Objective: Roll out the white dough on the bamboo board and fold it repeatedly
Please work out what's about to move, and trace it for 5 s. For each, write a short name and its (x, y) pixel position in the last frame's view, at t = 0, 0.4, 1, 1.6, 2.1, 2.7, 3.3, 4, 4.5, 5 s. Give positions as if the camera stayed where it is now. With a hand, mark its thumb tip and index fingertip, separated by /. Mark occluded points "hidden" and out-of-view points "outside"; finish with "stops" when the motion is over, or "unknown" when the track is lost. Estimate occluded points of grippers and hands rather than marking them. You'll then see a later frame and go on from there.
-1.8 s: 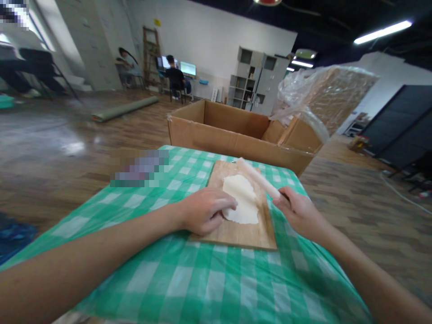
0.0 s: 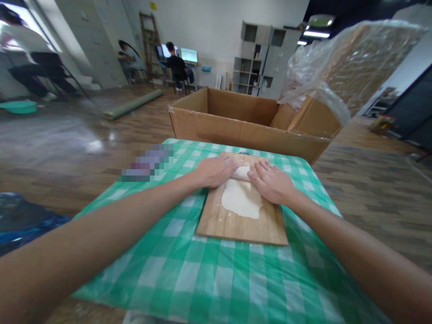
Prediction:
white rolling pin: (242, 176) (244, 167) (243, 174) (234, 176) (227, 162) (232, 181) (237, 161) (239, 176) (240, 173) (238, 160)
left hand: (237, 165)/(234, 164) (241, 156)/(241, 156) (236, 165)/(232, 165) (230, 176)/(222, 173) (218, 150)/(217, 153) (227, 182)/(220, 162) (235, 147)/(230, 145) (236, 182)/(227, 166) (240, 174)/(229, 160) (238, 146)/(227, 145)
right hand: (249, 174)/(254, 165) (255, 162)/(251, 156) (246, 184)/(255, 168) (241, 173)/(243, 162) (232, 153)/(234, 150) (237, 204)/(242, 175) (242, 155)/(239, 150) (244, 188)/(250, 169) (245, 174)/(246, 163) (244, 154)/(239, 148)

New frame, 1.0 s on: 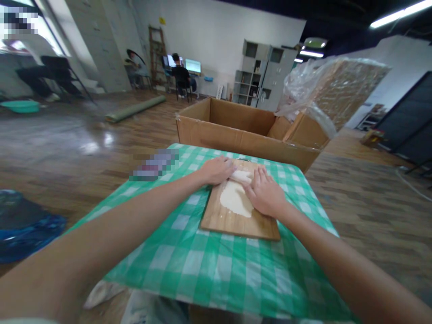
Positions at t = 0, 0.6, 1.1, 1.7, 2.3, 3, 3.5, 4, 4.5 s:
white rolling pin: (241, 178) (233, 180) (227, 167) (232, 183) (236, 166) (238, 179) (239, 177) (237, 166) (239, 172)
left hand: (236, 169)/(232, 169) (230, 179)/(222, 177) (219, 156)/(217, 159) (227, 184)/(221, 166) (235, 153)/(230, 152) (235, 185)/(227, 170) (239, 178)/(229, 165) (237, 153)/(227, 151) (239, 164)/(228, 155)
right hand: (244, 187)/(252, 173) (240, 177)/(241, 167) (232, 159)/(233, 156) (236, 204)/(240, 179) (241, 161)/(238, 157) (242, 191)/(247, 173) (243, 178)/(244, 168) (243, 160)/(238, 155) (244, 168)/(243, 165)

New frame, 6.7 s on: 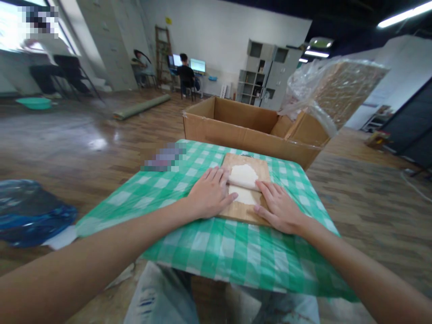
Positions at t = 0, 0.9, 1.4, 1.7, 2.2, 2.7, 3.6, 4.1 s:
white rolling pin: (242, 184) (246, 167) (245, 173) (242, 181) (242, 175) (242, 167) (244, 181) (242, 167)
left hand: (238, 194)/(230, 173) (244, 154)/(235, 149) (238, 167)/(232, 168) (233, 185)/(231, 173) (235, 166)/(232, 165) (237, 155)/(235, 154) (236, 182)/(232, 173) (240, 155)/(235, 156)
right hand: (253, 208)/(256, 183) (256, 161)/(251, 158) (257, 174)/(254, 175) (259, 193)/(256, 180) (253, 175)/(253, 170) (252, 159)/(251, 161) (253, 198)/(257, 179) (248, 164)/(246, 161)

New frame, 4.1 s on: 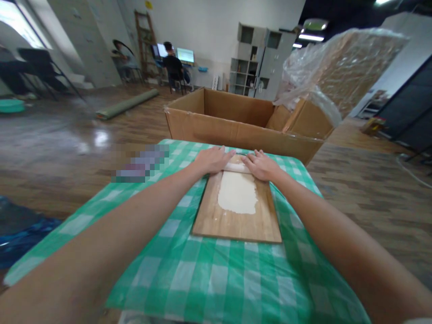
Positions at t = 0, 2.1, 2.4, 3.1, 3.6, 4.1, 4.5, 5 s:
white rolling pin: (236, 167) (236, 174) (231, 183) (235, 177) (237, 167) (238, 174) (234, 182) (229, 169)
left hand: (233, 155)/(228, 155) (233, 164)/(225, 158) (227, 187)/(217, 165) (234, 173)/(223, 157) (232, 158)/(227, 159) (235, 166)/(222, 154) (233, 191)/(221, 167) (234, 173)/(223, 160)
right hand: (243, 165)/(241, 160) (243, 172)/(241, 164) (237, 194)/(244, 172) (243, 172)/(240, 165) (243, 152)/(242, 149) (245, 167)/(241, 164) (243, 192)/(243, 178) (231, 157)/(230, 151)

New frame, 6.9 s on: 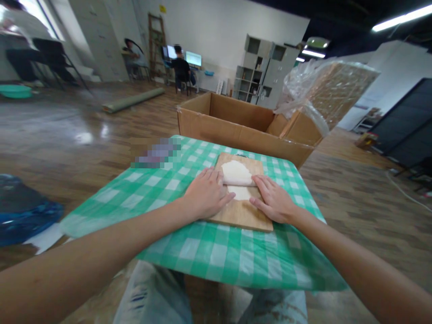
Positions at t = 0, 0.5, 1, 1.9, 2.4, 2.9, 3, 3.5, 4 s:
white rolling pin: (238, 181) (238, 178) (239, 189) (238, 197) (237, 195) (237, 179) (238, 179) (239, 179) (238, 185)
left hand: (235, 193)/(224, 175) (237, 186)/(225, 168) (233, 212)/(229, 184) (226, 226)/(227, 193) (229, 226)/(231, 190) (237, 179)/(231, 163) (238, 174)/(232, 159) (237, 176)/(232, 160) (240, 198)/(233, 172)
right hand: (250, 199)/(250, 177) (247, 189)/(247, 172) (252, 216)/(253, 187) (252, 238)/(255, 197) (256, 226)/(253, 191) (248, 187)/(245, 164) (248, 182)/(244, 161) (247, 182)/(244, 163) (246, 201)/(248, 175)

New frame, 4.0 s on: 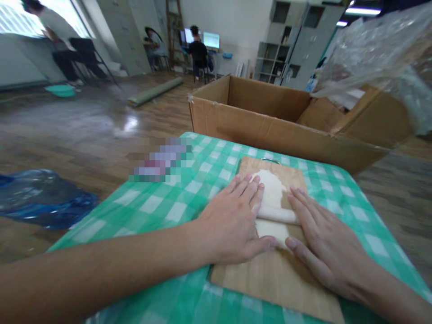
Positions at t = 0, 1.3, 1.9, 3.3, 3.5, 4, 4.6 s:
white rolling pin: (273, 214) (266, 189) (273, 206) (267, 187) (264, 183) (261, 178) (264, 183)
left hand: (281, 245)/(265, 191) (265, 173)/(254, 155) (276, 207)/(260, 176) (265, 170)/(256, 155) (262, 161)/(256, 153) (257, 149)/(255, 149) (265, 164)/(260, 158)
right hand: (286, 241)/(288, 198) (273, 180)/(272, 166) (282, 211)/(280, 188) (274, 178)/(274, 161) (274, 169)/(274, 158) (269, 161)/(267, 155) (271, 172)/(267, 162)

